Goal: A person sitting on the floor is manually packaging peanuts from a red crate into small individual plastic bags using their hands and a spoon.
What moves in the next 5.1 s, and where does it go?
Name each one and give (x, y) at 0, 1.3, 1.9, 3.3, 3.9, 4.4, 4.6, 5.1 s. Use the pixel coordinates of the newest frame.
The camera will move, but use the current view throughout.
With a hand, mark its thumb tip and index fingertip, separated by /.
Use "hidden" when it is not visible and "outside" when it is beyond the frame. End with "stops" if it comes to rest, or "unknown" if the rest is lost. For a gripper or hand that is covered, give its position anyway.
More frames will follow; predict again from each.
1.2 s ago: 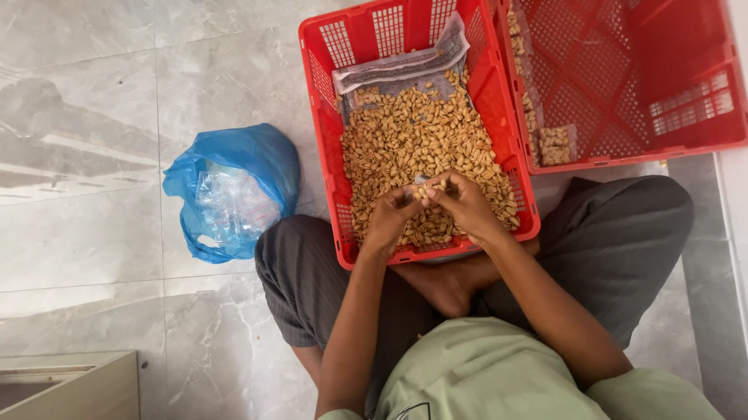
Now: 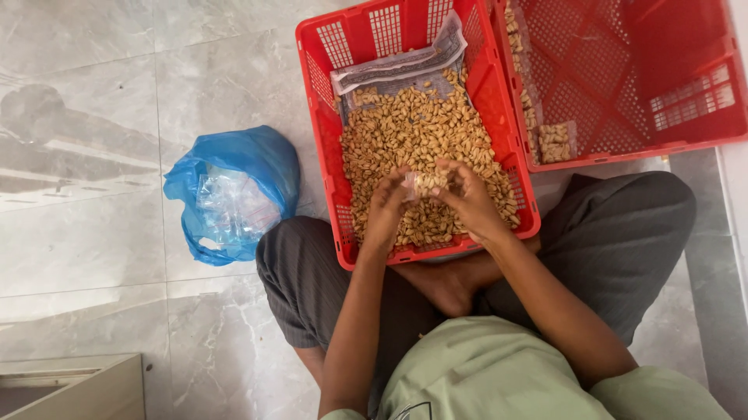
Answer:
left hand: (407, 188)/(411, 172) (422, 188)/(418, 190) (428, 196)/(418, 185) (408, 184)/(410, 184) (427, 193)/(419, 196) (426, 196)/(420, 189) (427, 197)/(421, 190) (417, 195)/(414, 168)
right hand: (432, 186)/(436, 159) (425, 197)/(425, 199) (430, 192)/(433, 186) (430, 187)/(429, 182) (427, 188)/(424, 181) (429, 184)/(428, 177) (429, 188)/(429, 184) (436, 185)/(442, 155)

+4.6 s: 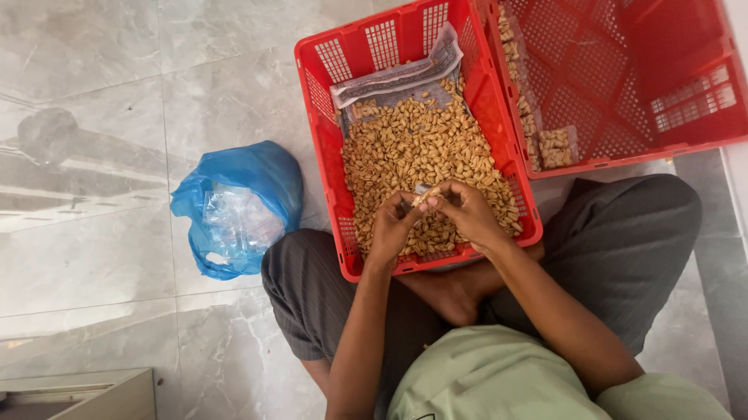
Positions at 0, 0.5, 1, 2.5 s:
left hand: (427, 207)/(422, 201) (417, 206)/(413, 180) (425, 204)/(416, 205) (407, 194)/(416, 185)
right hand: (429, 199)/(430, 195) (436, 196)/(441, 166) (427, 201)/(423, 193) (425, 198)/(425, 197)

